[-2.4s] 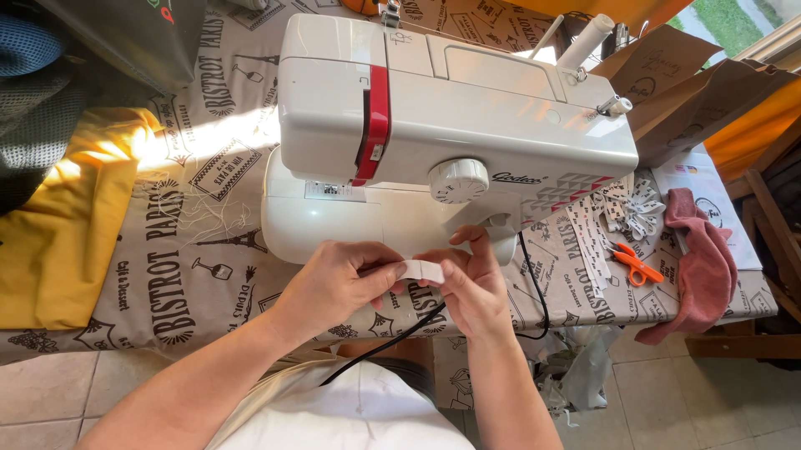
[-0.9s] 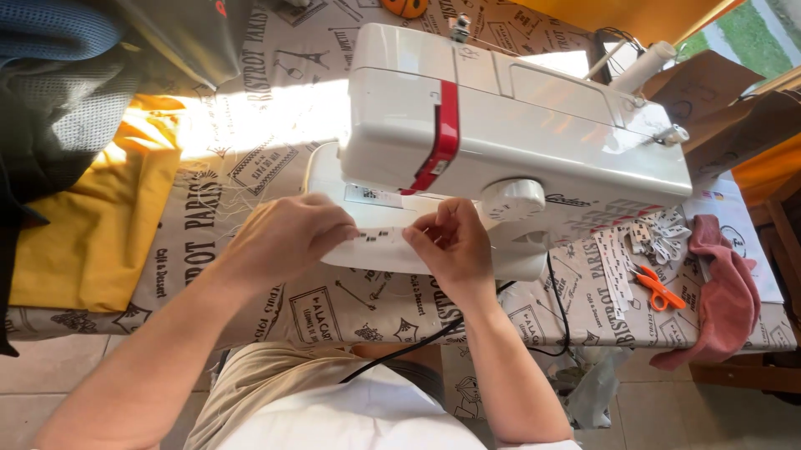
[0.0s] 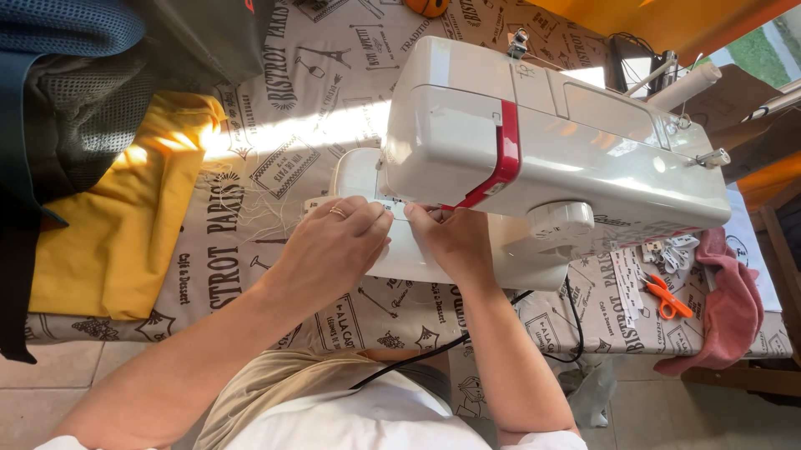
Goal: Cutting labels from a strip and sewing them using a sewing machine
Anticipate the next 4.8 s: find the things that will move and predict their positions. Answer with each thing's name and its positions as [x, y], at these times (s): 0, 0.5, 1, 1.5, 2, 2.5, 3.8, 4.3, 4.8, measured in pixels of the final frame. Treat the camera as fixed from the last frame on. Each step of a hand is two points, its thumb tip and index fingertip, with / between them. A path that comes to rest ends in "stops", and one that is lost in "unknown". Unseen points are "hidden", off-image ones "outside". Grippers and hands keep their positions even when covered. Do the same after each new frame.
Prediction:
white printed label strip: [376, 207] [367, 208] [357, 199] [360, 196] [352, 196] [356, 195] [363, 200] [361, 198] [357, 195]
left hand: [385, 236]/[387, 219] [396, 247]/[395, 215] [397, 239]/[393, 208] stops
right hand: [413, 199]/[421, 227] [413, 193]/[423, 225] [434, 179]/[431, 203] [455, 194]/[455, 230] [718, 136]/[751, 98] [707, 137]/[738, 106] [413, 218]/[414, 212] [416, 215]/[413, 212] [788, 187]/[741, 147]

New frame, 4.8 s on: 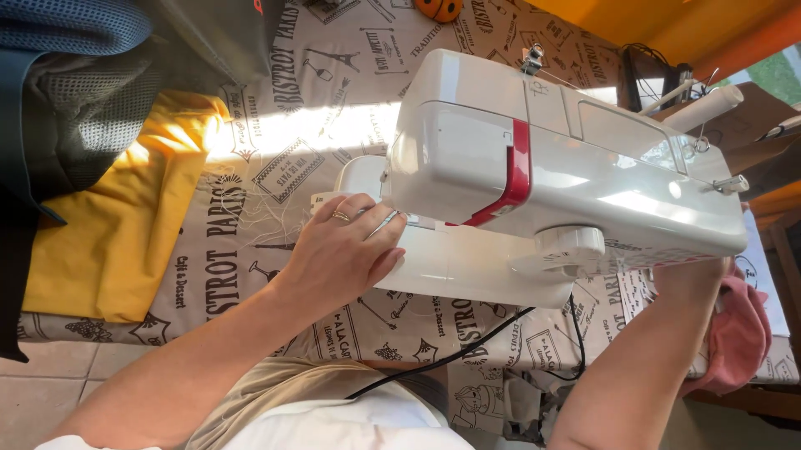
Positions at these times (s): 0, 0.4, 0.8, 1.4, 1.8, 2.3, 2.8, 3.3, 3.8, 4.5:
right hand: outside/[760, 173] [776, 252]/[754, 197] [513, 257]/[508, 263] [510, 162]/[489, 170] [612, 238]/[578, 231] [724, 202]/[689, 213] [698, 217]/[681, 192] [701, 230]/[722, 196] [686, 267]/[710, 266] [542, 287]/[561, 276]

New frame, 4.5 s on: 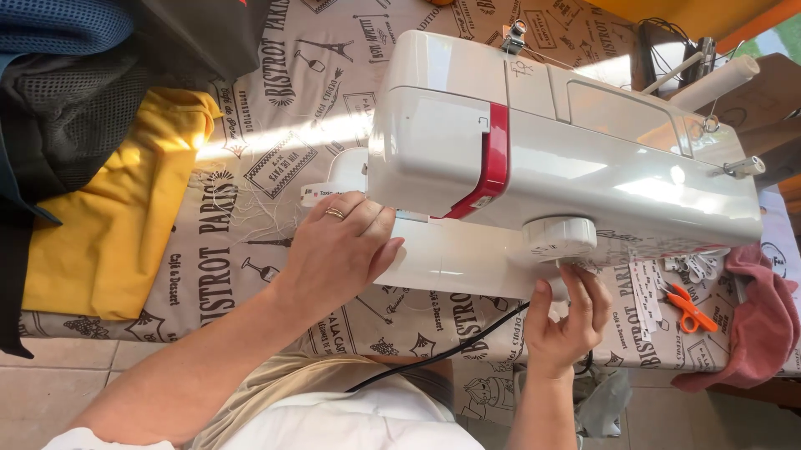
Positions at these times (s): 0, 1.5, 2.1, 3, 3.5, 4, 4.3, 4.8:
left hand: [398, 240]/[391, 212] [398, 242]/[390, 214] [400, 247]/[379, 211] [399, 245]/[379, 210] [397, 242]/[378, 213] [354, 192]/[356, 201] [350, 191]/[349, 194] [333, 178]/[329, 182]
right hand: [542, 279]/[562, 268] [410, 240]/[409, 216] [529, 268]/[539, 268] [514, 271]/[517, 272] [478, 217]/[464, 213] [464, 332]/[459, 300] [582, 345]/[579, 321] [691, 309]/[701, 306]

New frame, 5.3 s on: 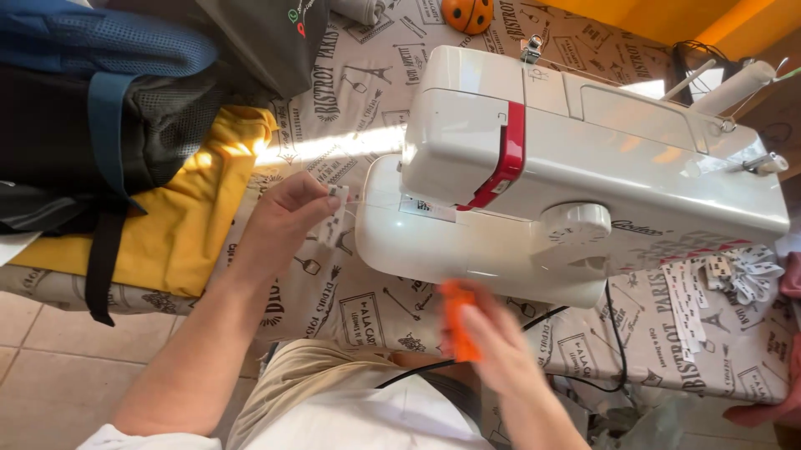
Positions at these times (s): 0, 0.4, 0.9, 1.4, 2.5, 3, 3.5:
white printed label strip: [334, 217] [321, 237] [319, 240] [359, 274] [393, 304] [385, 307] [417, 296]
orange thread snips: [459, 321] [356, 282] [357, 286] [410, 263] [422, 311] [423, 314] [464, 321]
left hand: [337, 200]/[326, 206] [335, 228]/[319, 230] [334, 230]/[317, 238] [359, 271]/[364, 254] [375, 285]/[389, 284] [385, 292]/[389, 282] [382, 280]/[390, 272]
right hand: [473, 309]/[452, 286] [359, 249]/[330, 255] [353, 248]/[328, 260] [382, 261]/[402, 242] [410, 322]/[416, 293] [409, 315]/[417, 298] [428, 326]/[453, 313]

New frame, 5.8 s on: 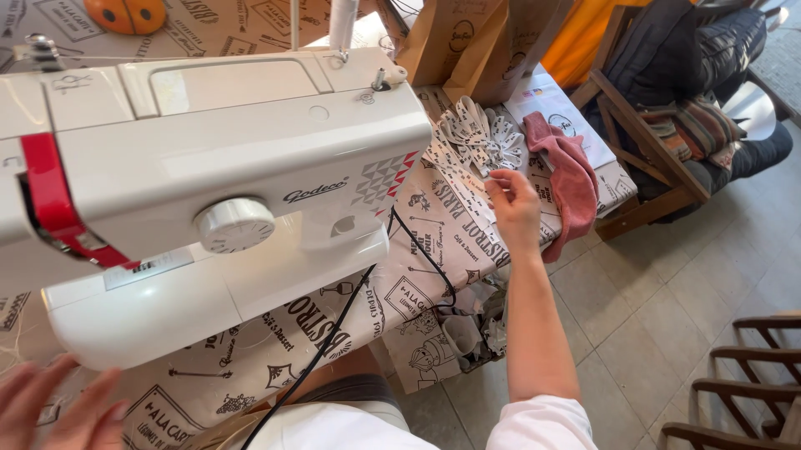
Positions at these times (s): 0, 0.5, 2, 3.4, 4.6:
white printed label strip: [489, 179] [367, 365] [277, 319] [268, 330] [253, 324]
left hand: [131, 398]/[134, 373] [359, 393]/[380, 348] [260, 335]/[253, 346] [246, 337]/[263, 342] [230, 325]/[254, 341]
right hand: [488, 185]/[488, 180] [369, 399]/[405, 340] [294, 312]/[289, 290] [288, 312]/[283, 281] [271, 306]/[295, 295]

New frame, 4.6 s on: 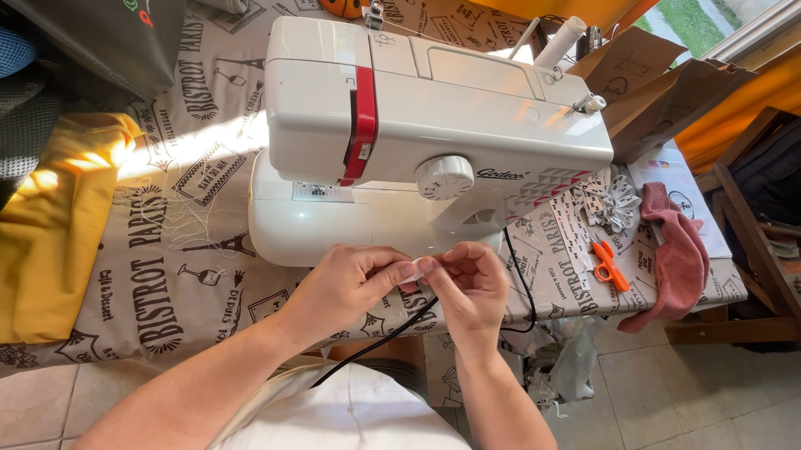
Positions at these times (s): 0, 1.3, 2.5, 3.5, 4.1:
white printed label strip: [414, 269] [324, 225] [270, 194] stops
left hand: [412, 260]/[421, 281] [312, 219]/[317, 224] [313, 227]/[309, 199] stops
right hand: [424, 262]/[444, 260] [334, 222]/[356, 219] [544, 219]/[533, 231] [625, 141]/[629, 118] [645, 142]/[641, 115]

